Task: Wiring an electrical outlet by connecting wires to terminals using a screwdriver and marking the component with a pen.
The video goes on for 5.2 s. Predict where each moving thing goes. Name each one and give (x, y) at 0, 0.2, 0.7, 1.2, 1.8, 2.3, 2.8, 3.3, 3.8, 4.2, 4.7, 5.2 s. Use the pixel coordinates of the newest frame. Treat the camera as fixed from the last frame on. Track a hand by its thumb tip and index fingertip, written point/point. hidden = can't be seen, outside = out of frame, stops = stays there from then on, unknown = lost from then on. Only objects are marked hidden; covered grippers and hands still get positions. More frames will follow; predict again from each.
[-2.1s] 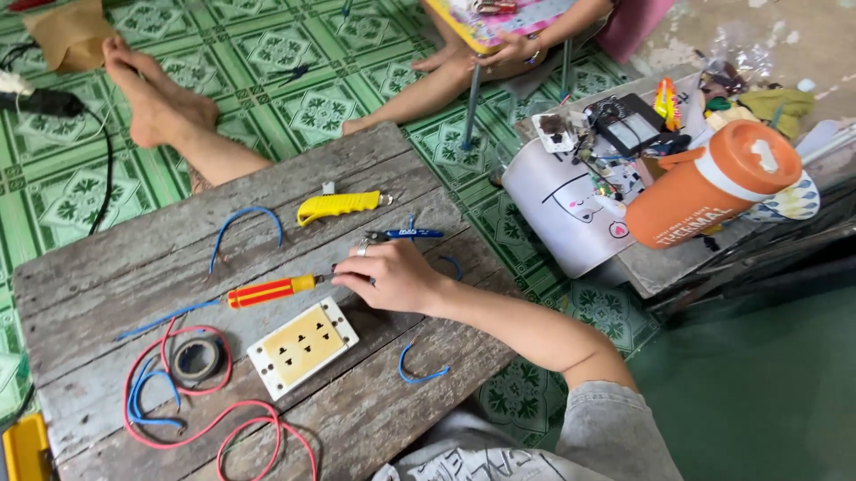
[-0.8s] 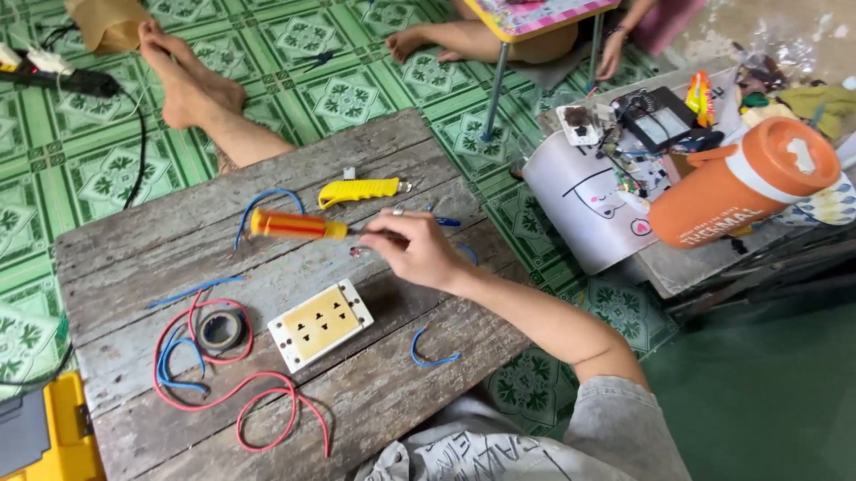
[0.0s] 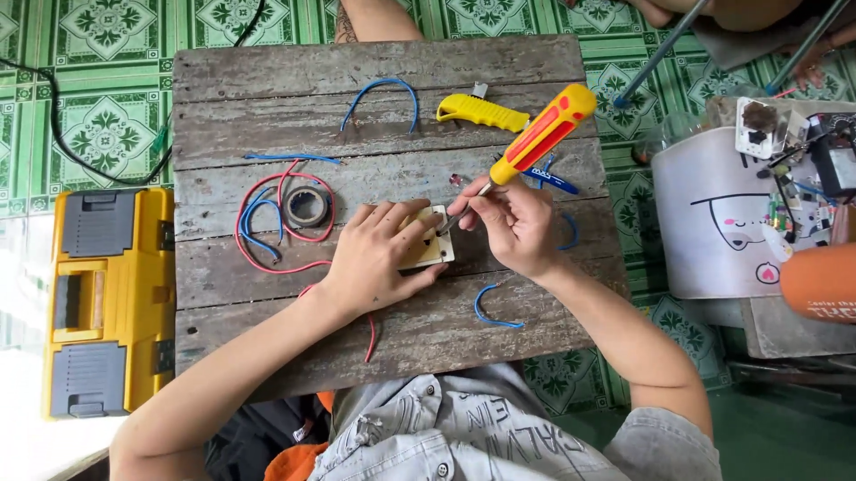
yellow and red screwdriver: (527, 150) (508, 156) (475, 169) (483, 159) (474, 185) (464, 208) (472, 160) (467, 154) (479, 163) (485, 164) (492, 167) (482, 173)
left hand: (445, 262)/(439, 218) (445, 261)/(439, 219) (438, 226)/(446, 229) (440, 233)/(445, 222) (457, 235)/(430, 230) (459, 246)/(431, 229) (449, 217)/(449, 220) (436, 217)/(451, 211) (442, 226)/(447, 216) (445, 229)/(448, 212) (447, 227)/(454, 221) (460, 237)/(438, 227)
right hand: (474, 196)/(466, 196) (461, 202)/(456, 197) (454, 210)/(447, 208) (450, 152)/(451, 159) (543, 160)/(428, 162) (458, 224)/(453, 171) (455, 146)/(439, 101) (427, 175)/(470, 109) (441, 167)/(442, 132) (443, 167)/(438, 123) (438, 171)/(436, 116) (436, 175)/(438, 132)

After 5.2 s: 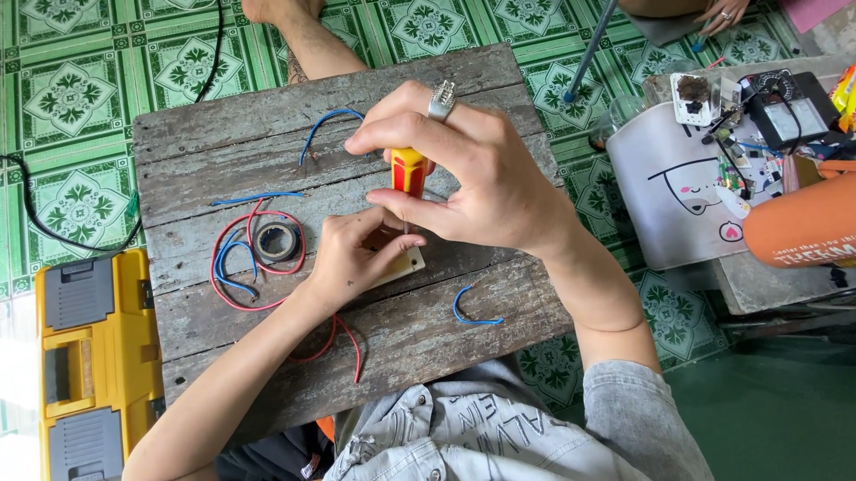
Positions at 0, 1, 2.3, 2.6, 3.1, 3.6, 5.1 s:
yellow and red screwdriver: (408, 178) (399, 171) (388, 175) (399, 172) (417, 172) stops
left hand: (422, 244)/(400, 238) (414, 235)/(405, 228) (430, 256)/(406, 207) (416, 242)/(418, 237) (425, 254)/(398, 232) (401, 245)/(407, 211) (404, 251)/(405, 213)
right hand: (364, 186)/(356, 147) (358, 183)/(363, 129) (358, 180)/(365, 137) (359, 179)/(368, 128) (361, 182)/(360, 130) (365, 181)/(366, 107) (390, 235)/(391, 212)

